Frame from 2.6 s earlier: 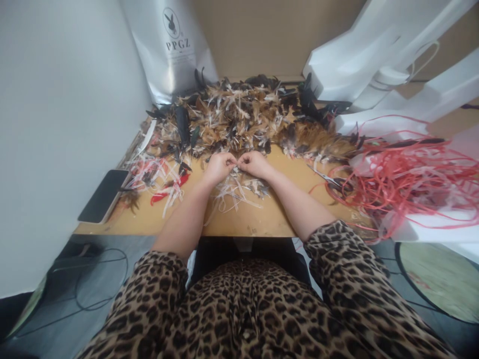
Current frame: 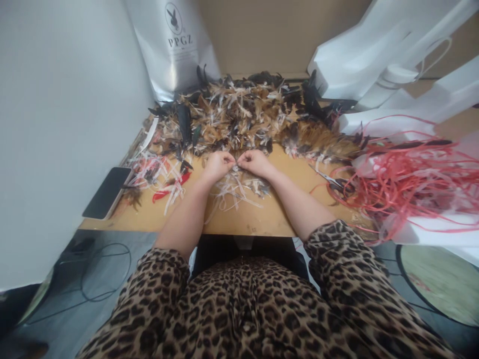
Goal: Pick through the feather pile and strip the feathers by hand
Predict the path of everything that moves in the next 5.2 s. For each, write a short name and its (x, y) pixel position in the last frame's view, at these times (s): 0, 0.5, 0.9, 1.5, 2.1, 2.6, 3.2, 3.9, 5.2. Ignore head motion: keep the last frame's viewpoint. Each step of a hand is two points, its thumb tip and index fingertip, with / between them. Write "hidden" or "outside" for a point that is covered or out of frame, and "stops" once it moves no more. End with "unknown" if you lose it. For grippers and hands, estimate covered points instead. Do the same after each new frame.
left hand: (234, 164)/(234, 164) (236, 165)/(236, 165) (238, 164)/(235, 168) (240, 168)/(237, 169) (238, 168)/(238, 167) (241, 170)/(242, 171) (238, 172)/(240, 171) (242, 171)/(240, 171) (238, 169)/(237, 168)
right hand: (240, 164)/(238, 164) (239, 166)/(238, 164) (239, 163)/(239, 165) (239, 164)/(239, 165) (249, 172)/(248, 172) (249, 169)/(247, 171) (249, 170)/(247, 171) (245, 165)/(245, 167) (241, 164)/(241, 165)

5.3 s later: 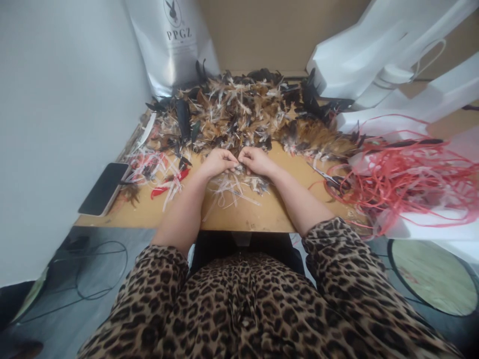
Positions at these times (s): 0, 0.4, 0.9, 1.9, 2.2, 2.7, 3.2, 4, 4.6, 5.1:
left hand: (239, 165)/(238, 164) (239, 166)/(235, 164) (240, 167)/(238, 164) (239, 167)/(236, 164) (239, 167)/(235, 164) (237, 165)/(233, 162) (236, 163)/(237, 162) (234, 160)/(236, 160) (229, 161)/(230, 162) (226, 162)/(227, 163)

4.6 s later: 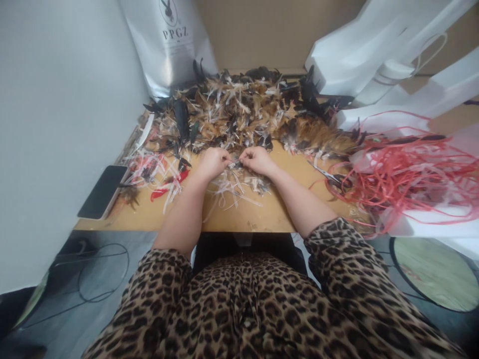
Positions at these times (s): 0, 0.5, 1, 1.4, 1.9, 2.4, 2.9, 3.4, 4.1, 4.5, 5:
brown and black feather bundle: (235, 163) (236, 161) (236, 160) (241, 157) (235, 132) (243, 139) stops
left hand: (229, 161)/(230, 162) (226, 163)/(227, 164) (226, 163)/(228, 163) (243, 163)/(235, 161) (226, 142)/(224, 142) (238, 148)/(235, 148) (241, 155)/(236, 155) (243, 153)/(238, 148) (238, 150)/(234, 149) stops
right hand: (242, 161)/(240, 163) (245, 159)/(244, 161) (245, 158)/(245, 159) (241, 153)/(242, 155) (255, 131)/(253, 137) (243, 144)/(247, 149) (242, 150)/(246, 151) (244, 149)/(248, 149) (239, 151)/(241, 149) stops

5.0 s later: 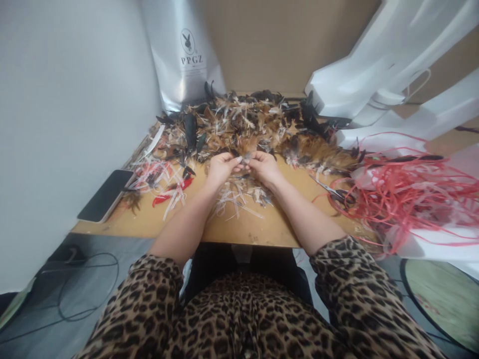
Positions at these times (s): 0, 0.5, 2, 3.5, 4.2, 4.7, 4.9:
brown and black feather bundle: (247, 151) (246, 151) (303, 139) (306, 153) (311, 158) hidden hidden
black feather bundle: hidden hidden (265, 157) (265, 157) (265, 157) (256, 162) (260, 165)
left hand: (244, 156)/(239, 162) (245, 157)/(243, 158) (241, 161)/(239, 157) (242, 166)/(243, 164) (238, 162)/(238, 159) (235, 159)/(235, 157) (232, 157)/(232, 156)
right hand: (243, 160)/(246, 160) (247, 157)/(251, 160) (299, 139)/(305, 146) (287, 161)/(291, 150) (276, 154)/(275, 145) (256, 150)/(253, 150) (260, 154)/(258, 155)

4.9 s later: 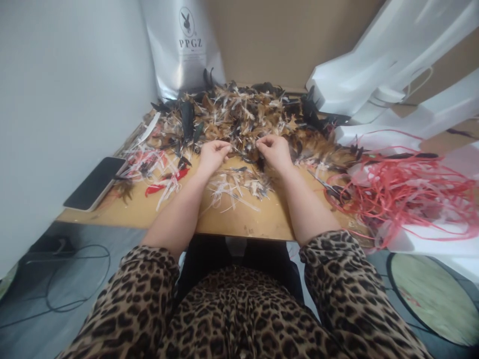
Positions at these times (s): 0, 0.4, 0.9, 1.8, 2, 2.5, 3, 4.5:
black feather bundle: (259, 158) (261, 162) (259, 162) (246, 150) (245, 149) (245, 151) (244, 151) (233, 131)
left hand: (231, 147)/(231, 146) (223, 141)/(223, 141) (230, 146)/(230, 145) (245, 162)/(240, 166) (245, 163)/(241, 165) (239, 150)/(240, 145) (242, 154)/(239, 153) (231, 148)/(229, 143)
right hand: (259, 146)/(257, 146) (268, 158)/(264, 158) (259, 157)/(259, 158) (248, 146)/(249, 147) (244, 157)/(246, 156) (247, 156)/(248, 156) (242, 159)/(249, 161) (229, 138)/(237, 138)

